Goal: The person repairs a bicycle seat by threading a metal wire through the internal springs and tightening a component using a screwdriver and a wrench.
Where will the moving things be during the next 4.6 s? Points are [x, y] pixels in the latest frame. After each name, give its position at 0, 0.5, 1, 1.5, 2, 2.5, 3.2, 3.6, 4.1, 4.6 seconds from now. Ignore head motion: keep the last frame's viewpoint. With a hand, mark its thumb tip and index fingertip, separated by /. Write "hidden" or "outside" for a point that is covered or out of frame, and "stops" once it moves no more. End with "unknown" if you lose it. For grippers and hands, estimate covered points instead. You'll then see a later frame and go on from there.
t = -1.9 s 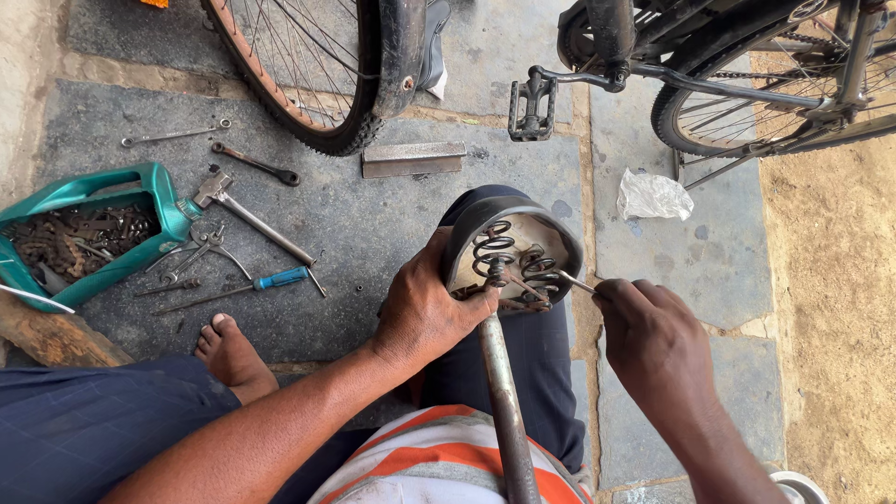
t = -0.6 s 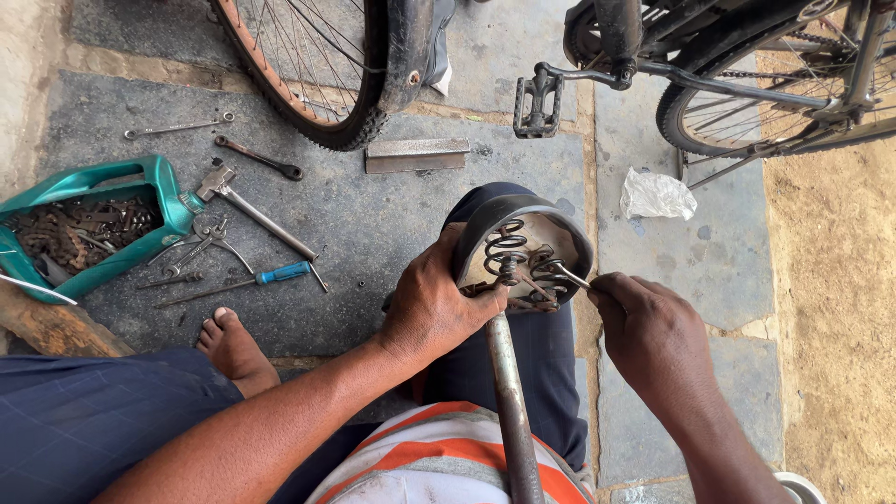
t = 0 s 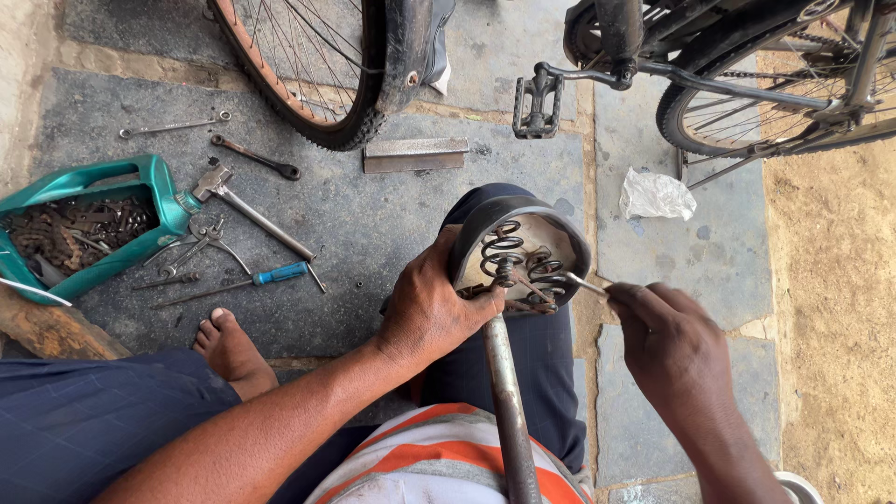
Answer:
black bicycle seat with springs and metal post: [512, 269] [512, 270] [516, 273] [514, 274] [519, 280] [506, 259] [508, 267] [509, 273] [457, 254] [467, 256]
small silver open-ended wrench: [592, 287] [576, 278] [580, 290] [580, 292] [581, 304] [564, 248] [566, 267] [572, 279] [697, 284] [551, 249]
left hand: [501, 290]/[478, 246] [501, 291]/[479, 248] [502, 295]/[482, 248] [502, 294]/[483, 252] [504, 301]/[485, 255] [510, 286]/[466, 223] [502, 295]/[471, 230] [503, 299]/[474, 235] [459, 270]/[441, 251] [464, 275]/[439, 239]
right hand: [616, 304]/[613, 290] [606, 308]/[590, 269] [595, 313]/[602, 311] [596, 316]/[606, 312] [594, 328]/[604, 323] [571, 255]/[583, 255] [575, 278]/[580, 269] [580, 295]/[581, 280] [704, 310]/[701, 302] [583, 276]/[568, 250]

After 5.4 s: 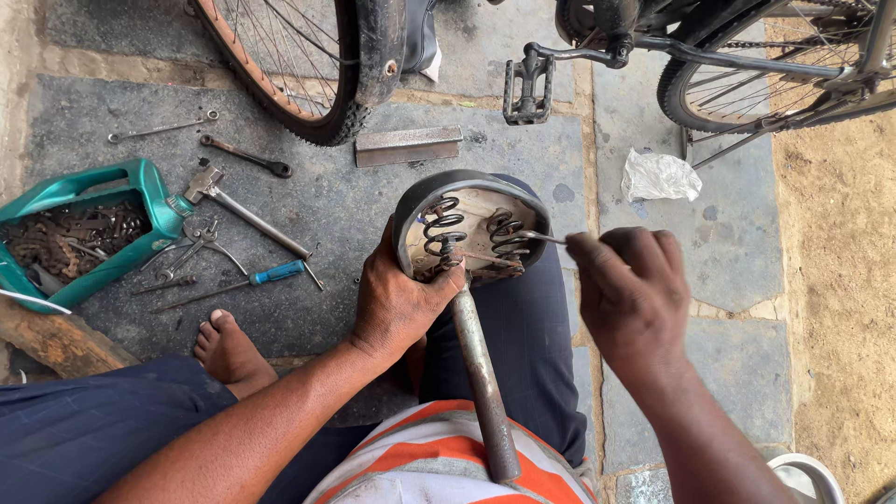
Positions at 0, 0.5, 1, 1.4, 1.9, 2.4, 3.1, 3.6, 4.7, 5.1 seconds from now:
small silver open-ended wrench: [553, 239] [539, 239] [547, 245] [547, 241] [552, 236] [534, 246] [547, 242] [542, 235] [546, 242] [540, 233]
right hand: [582, 254]/[573, 239] [557, 251]/[557, 239] [564, 256]/[564, 249] [564, 247]/[562, 239] [568, 241]/[560, 235] [567, 262]/[542, 235] [570, 253]/[566, 246] [583, 253]/[557, 229] [572, 253]/[565, 240] [576, 249]/[557, 227]

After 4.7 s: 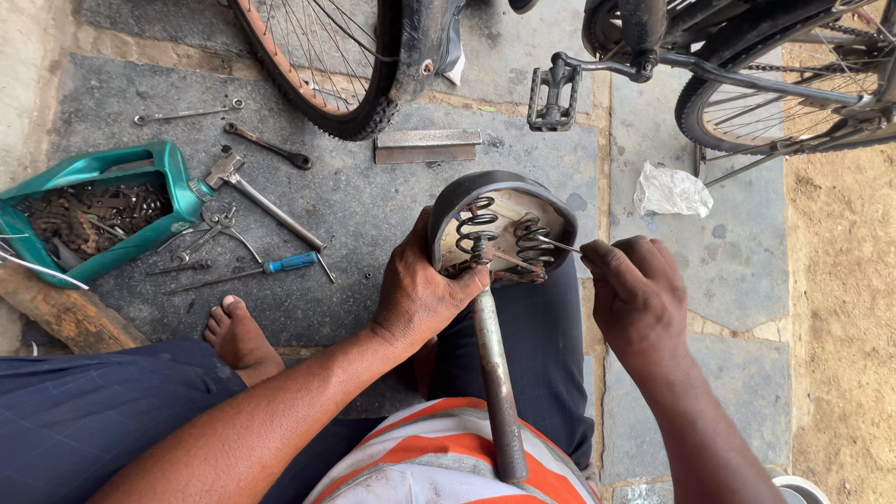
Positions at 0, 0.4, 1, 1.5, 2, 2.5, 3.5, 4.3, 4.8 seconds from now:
black bicycle seat with springs and metal post: [493, 248] [493, 245] [502, 251] [515, 253] stops
small silver open-ended wrench: [567, 246] [563, 237] [556, 242] [555, 243] [576, 239] [545, 247] [551, 243] [560, 248] [566, 242]
left hand: [487, 271]/[460, 228] [489, 270]/[460, 224] [494, 273]/[505, 165] [504, 255]/[513, 203] [502, 261]/[507, 203] [505, 257]/[509, 206] [499, 262]/[511, 207] [505, 265]/[515, 212] [499, 261]/[508, 205]
right hand: [593, 258]/[587, 245] [598, 255]/[581, 231] [573, 259]/[573, 246] [567, 255]/[570, 247] [597, 258]/[593, 250] [577, 281]/[561, 235] [567, 260]/[565, 248] [581, 267]/[580, 255] [597, 269]/[586, 240]

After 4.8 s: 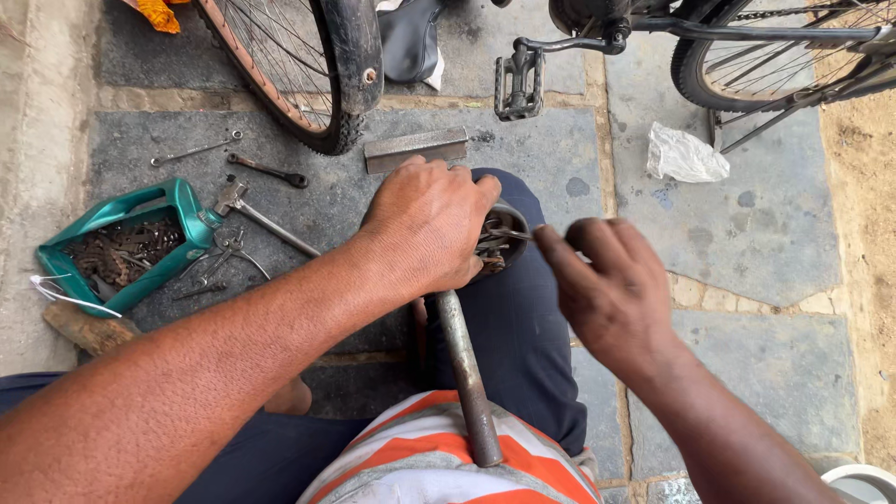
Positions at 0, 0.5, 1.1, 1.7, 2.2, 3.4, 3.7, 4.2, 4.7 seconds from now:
small silver open-ended wrench: [526, 237] [525, 238] [499, 248] [522, 239] [535, 242] [500, 249] [536, 239] [517, 236] [524, 243]
right hand: [564, 261]/[543, 233] [549, 249]/[546, 235] [533, 274]/[510, 237] [563, 267]/[538, 233] [554, 253]/[550, 243] [541, 269]/[515, 231] [561, 252]/[556, 241] [545, 261]/[529, 232] [549, 261]/[546, 247]

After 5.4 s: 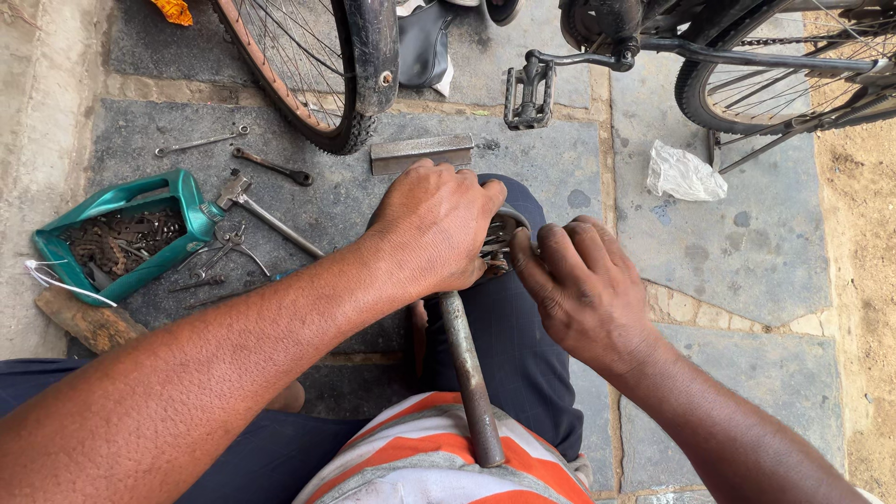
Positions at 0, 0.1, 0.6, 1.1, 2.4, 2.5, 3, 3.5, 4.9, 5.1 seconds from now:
small silver open-ended wrench: [504, 249] [523, 235] [534, 241] [560, 248] [530, 231] [529, 238] [559, 237] [518, 238] [537, 245] [538, 247]
right hand: [545, 272]/[523, 232] [552, 264]/[538, 230] [557, 253]/[558, 245] [589, 256]/[586, 247] [554, 253]/[546, 228] [551, 247]/[551, 238] [586, 249]/[583, 242] [555, 274]/[530, 231] [556, 261]/[559, 254] [559, 260]/[561, 253]

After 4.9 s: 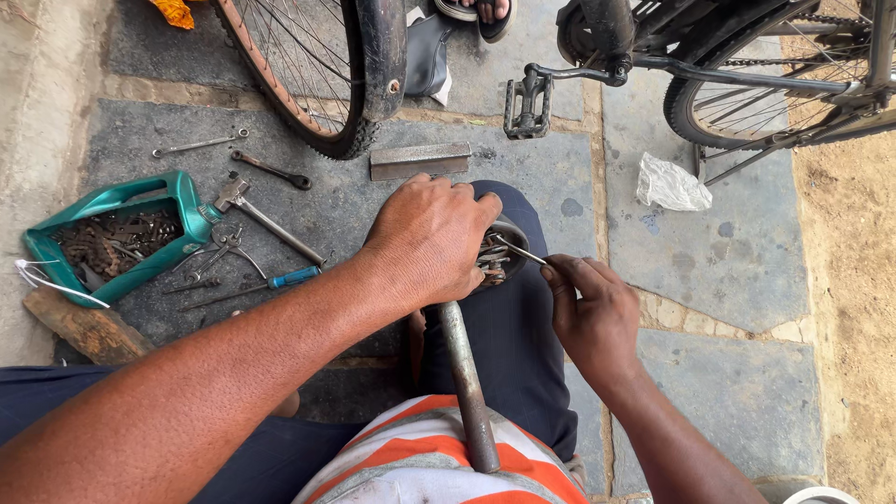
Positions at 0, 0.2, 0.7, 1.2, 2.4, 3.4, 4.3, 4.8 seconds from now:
small silver open-ended wrench: [529, 255] [530, 256] [527, 250] [527, 258] [520, 253] [520, 250] [503, 247] [500, 242]
right hand: [548, 270]/[551, 263] [551, 269]/[553, 262] [556, 264]/[546, 248] [545, 266]/[546, 259] [539, 261]/[540, 258] [538, 265]/[540, 258] [519, 247]/[541, 248] [513, 248]/[536, 257]

